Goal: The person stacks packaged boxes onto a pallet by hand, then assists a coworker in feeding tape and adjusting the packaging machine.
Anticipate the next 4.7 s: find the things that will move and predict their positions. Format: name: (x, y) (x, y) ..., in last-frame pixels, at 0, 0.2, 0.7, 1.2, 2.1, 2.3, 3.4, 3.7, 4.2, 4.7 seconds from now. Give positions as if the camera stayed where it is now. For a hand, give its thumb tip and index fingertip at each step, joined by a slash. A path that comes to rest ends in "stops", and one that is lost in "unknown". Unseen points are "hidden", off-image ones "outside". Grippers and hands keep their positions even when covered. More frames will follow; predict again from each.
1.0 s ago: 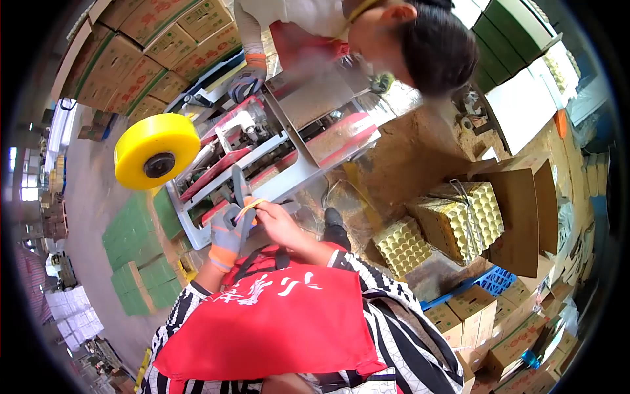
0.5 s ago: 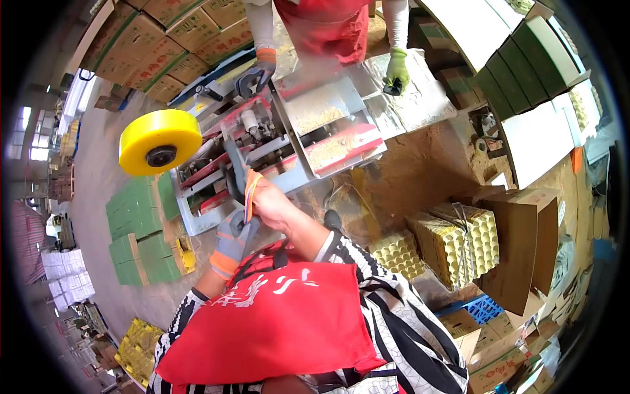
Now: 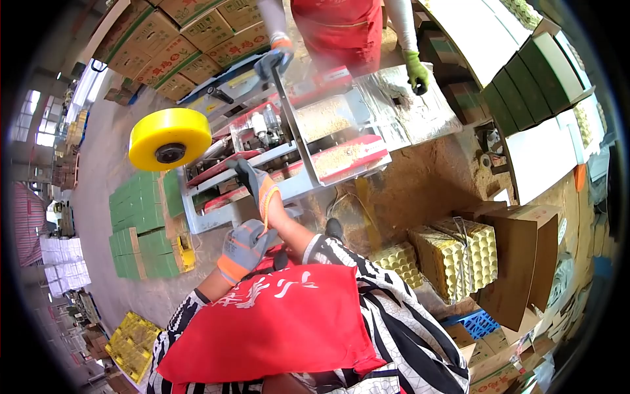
grey work glove with orange cuff: (256, 183) (255, 179) (248, 178) (237, 170) (238, 176) (253, 177) (421, 153) (404, 147) (424, 123) (405, 143)
left hand: (269, 235)/(262, 235) (272, 234)/(265, 233) (267, 230)/(260, 227) (262, 228)/(256, 228) (264, 237)/(260, 240) (251, 223)/(240, 208) (253, 230)/(259, 226) (253, 248)/(257, 238) (267, 235)/(272, 229) (269, 236)/(274, 228)
right hand: (248, 171)/(237, 162) (241, 166)/(231, 161) (227, 164)/(216, 160) (225, 145)/(207, 153) (223, 154)/(212, 157) (224, 174)/(234, 174) (404, 137)/(403, 131) (393, 139)/(393, 132) (404, 111)/(405, 112) (393, 128)/(396, 126)

